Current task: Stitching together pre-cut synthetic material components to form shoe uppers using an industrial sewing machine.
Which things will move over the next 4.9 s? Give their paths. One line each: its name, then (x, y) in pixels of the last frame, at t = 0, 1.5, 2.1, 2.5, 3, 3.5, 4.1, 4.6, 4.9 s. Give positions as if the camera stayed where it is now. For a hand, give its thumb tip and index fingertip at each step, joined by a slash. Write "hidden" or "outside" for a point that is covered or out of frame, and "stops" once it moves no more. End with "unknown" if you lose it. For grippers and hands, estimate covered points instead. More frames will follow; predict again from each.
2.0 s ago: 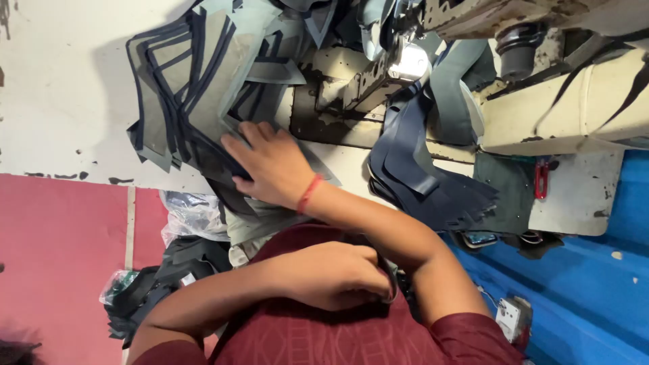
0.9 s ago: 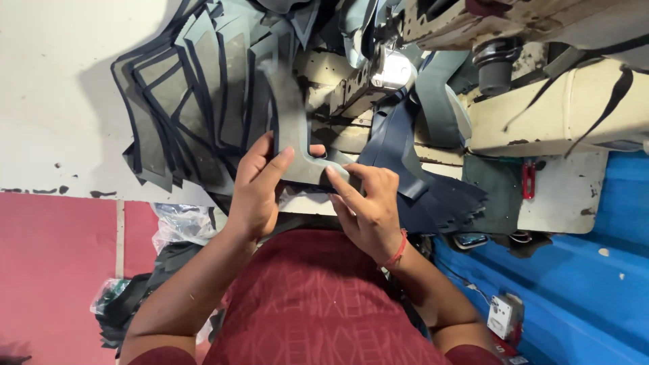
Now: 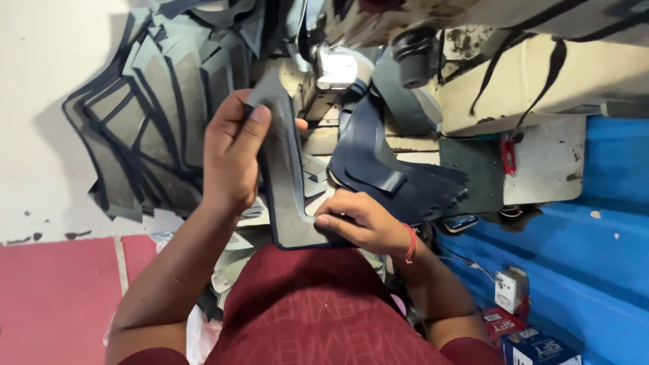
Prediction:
grey L-shaped shoe panel with navy trim: (285, 182) (320, 123) (326, 47) (327, 91) (324, 71) (323, 39) outside (305, 20) (305, 20)
navy L-shaped synthetic strip: hidden hidden hidden hidden hidden hidden (375, 144) (363, 137) (334, 211)
left hand: (258, 106)/(274, 103) (320, 120)/(329, 120) (318, 91)/(306, 89) (308, 22)/(310, 17) (307, 140)/(306, 132) (308, 87)/(309, 83) (291, 36)/(297, 17) (319, 182)/(331, 173) (315, 240)/(332, 228)
right hand: (321, 222)/(320, 222) (349, 174)/(343, 181) (362, 89)/(368, 100) (335, 94)/(327, 95) (338, 106)/(332, 115) (337, 106)/(324, 109) (281, 227)/(280, 214) (372, 165)/(372, 161) (306, 163)/(308, 155)

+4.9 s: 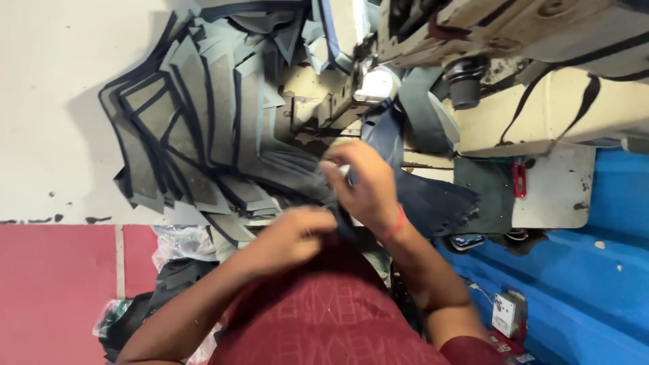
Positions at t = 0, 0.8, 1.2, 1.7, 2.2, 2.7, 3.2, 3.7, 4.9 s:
grey L-shaped shoe panel with navy trim: (250, 137) (340, 110) (318, 125) (315, 113) (275, 156) (276, 143) (301, 188) (324, 188) (340, 110)
navy L-shaped synthetic strip: (345, 218) (283, 196) (287, 194) (261, 180) (304, 159) (306, 161) (315, 184) (336, 194) hidden
left hand: (324, 246)/(341, 235) (274, 185)/(291, 187) (281, 185)/(299, 178) (238, 159)/(254, 157) (273, 169)/(289, 156) (275, 175)/(289, 158) (291, 123)/(302, 122) (338, 118)/(332, 90) (333, 144)/(335, 129)
right hand: (321, 169)/(323, 162) (344, 176)/(338, 164) (321, 187)/(308, 161) (344, 172)/(342, 161) (321, 218)/(310, 197) (311, 191)/(306, 179) (331, 233)/(324, 228) (344, 238)/(338, 240) (380, 138)/(374, 145)

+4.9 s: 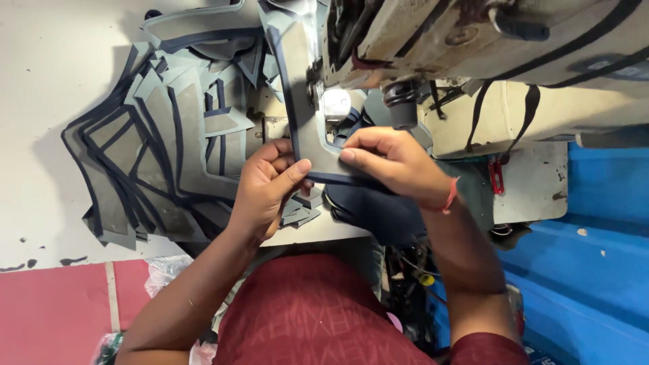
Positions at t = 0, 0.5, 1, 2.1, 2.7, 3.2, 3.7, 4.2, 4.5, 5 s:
grey L-shaped shoe panel with navy trim: (308, 130) (312, 110) (306, 112) (297, 44) (278, 88) stops
grey L-shaped shoe panel with navy trim: hidden hidden (188, 151) (188, 151) (188, 151) (202, 161) (292, 148) (228, 221) (235, 209) (237, 193)
navy L-shaped synthetic strip: hidden hidden hidden (349, 177) (346, 178) (367, 297) (292, 221) (280, 199) (287, 199) (297, 196)
left hand: (305, 163)/(307, 148) (290, 78)/(291, 69) (290, 169)/(291, 168) (268, 41)/(274, 62) (315, 199)/(321, 195) (335, 320)/(351, 312) (274, 186)/(274, 179) (219, 181)/(234, 175) (196, 188)/(235, 180) (233, 205)/(237, 180)
right hand: (348, 153)/(344, 159) (320, 123)/(319, 133) (320, 143)/(317, 149) (271, 222)/(268, 218) (373, 182)/(371, 178) (249, 218)/(252, 193) (336, 189)/(329, 174) (324, 231)/(309, 221) (325, 227)/(313, 213) (330, 228)/(316, 211)

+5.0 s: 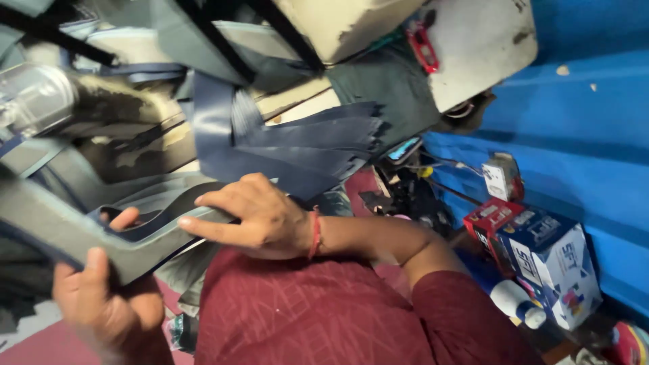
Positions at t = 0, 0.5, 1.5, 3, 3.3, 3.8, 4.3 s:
grey L-shaped shoe panel with navy trim: (91, 243) (110, 201) (136, 241) (133, 161) (113, 138) (104, 107) (102, 111)
navy L-shaped synthetic strip: (157, 216) (172, 204) (156, 223) hidden hidden hidden hidden
left hand: (99, 256)/(95, 222) (128, 221)/(146, 194) (49, 207)/(65, 189) (145, 169)/(169, 157) (154, 171)/(157, 147) (38, 69)/(50, 58) (143, 165)/(149, 159)
right hand: (221, 230)/(182, 226) (237, 221)/(205, 206) (240, 248)/(238, 245) (237, 189)/(238, 194) (203, 150)/(210, 154) (138, 121)/(160, 125) (150, 134)/(154, 136)

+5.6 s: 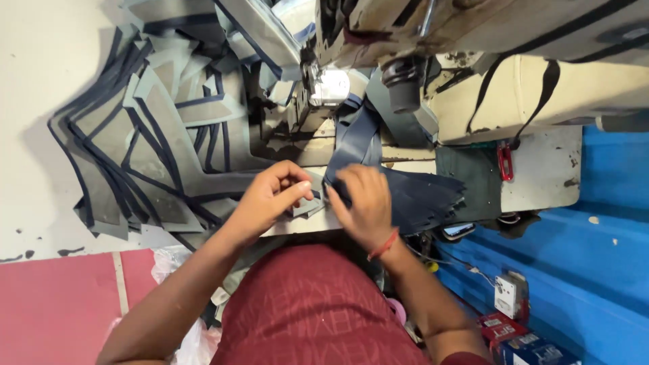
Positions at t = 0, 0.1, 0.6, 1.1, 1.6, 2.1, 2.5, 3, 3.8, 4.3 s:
grey L-shaped shoe panel with navy trim: (177, 152) (177, 152) (177, 152) (181, 202) (218, 184) (224, 176) (248, 217) (303, 201) (300, 190) (305, 137)
navy L-shaped synthetic strip: (355, 157) (353, 155) (324, 221) (303, 250) (274, 189) (267, 220) (270, 192) (284, 244) (279, 225) hidden
left hand: (303, 183)/(306, 181) (312, 188)/(315, 186) (308, 224)/(314, 211) (294, 269)/(306, 259) (219, 186)/(254, 178) (233, 196)/(245, 185) (226, 148)/(225, 146) (309, 133)/(291, 113) (302, 113)/(288, 89) (309, 147)/(314, 135)
right hand: (327, 192)/(332, 181) (333, 184)/(339, 173) (308, 196)/(310, 187) (282, 186)/(276, 169) (288, 227)/(279, 208) (275, 208)/(280, 200) (300, 243)/(292, 239) (330, 249)/(329, 253) (323, 236)/(320, 240) (341, 188)/(335, 193)

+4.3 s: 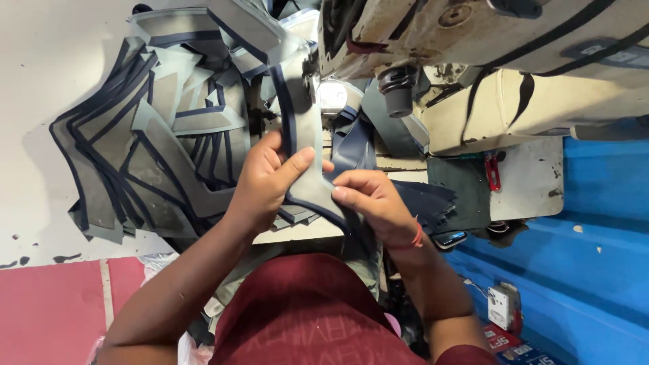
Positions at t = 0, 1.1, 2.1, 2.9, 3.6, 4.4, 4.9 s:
grey L-shaped shoe panel with navy trim: (306, 142) (306, 117) (299, 54) (284, 61) stops
grey L-shaped shoe panel with navy trim: (177, 167) (177, 167) (177, 167) (177, 167) (177, 167) (292, 176) (272, 159)
navy L-shaped synthetic strip: hidden hidden hidden (345, 165) (333, 174) (274, 206) (144, 185)
left hand: (309, 153)/(313, 142) (292, 95)/(286, 103) (280, 70)/(280, 82) (310, 200)/(317, 193) (296, 206)/(307, 195) (240, 182)/(246, 171) (114, 177)/(113, 171)
right hand: (338, 193)/(332, 198) (318, 132)/(313, 124) (320, 121)/(302, 129) (334, 191)/(340, 188) (325, 203)/(325, 203) (331, 154)/(326, 147) (327, 174)/(319, 171)

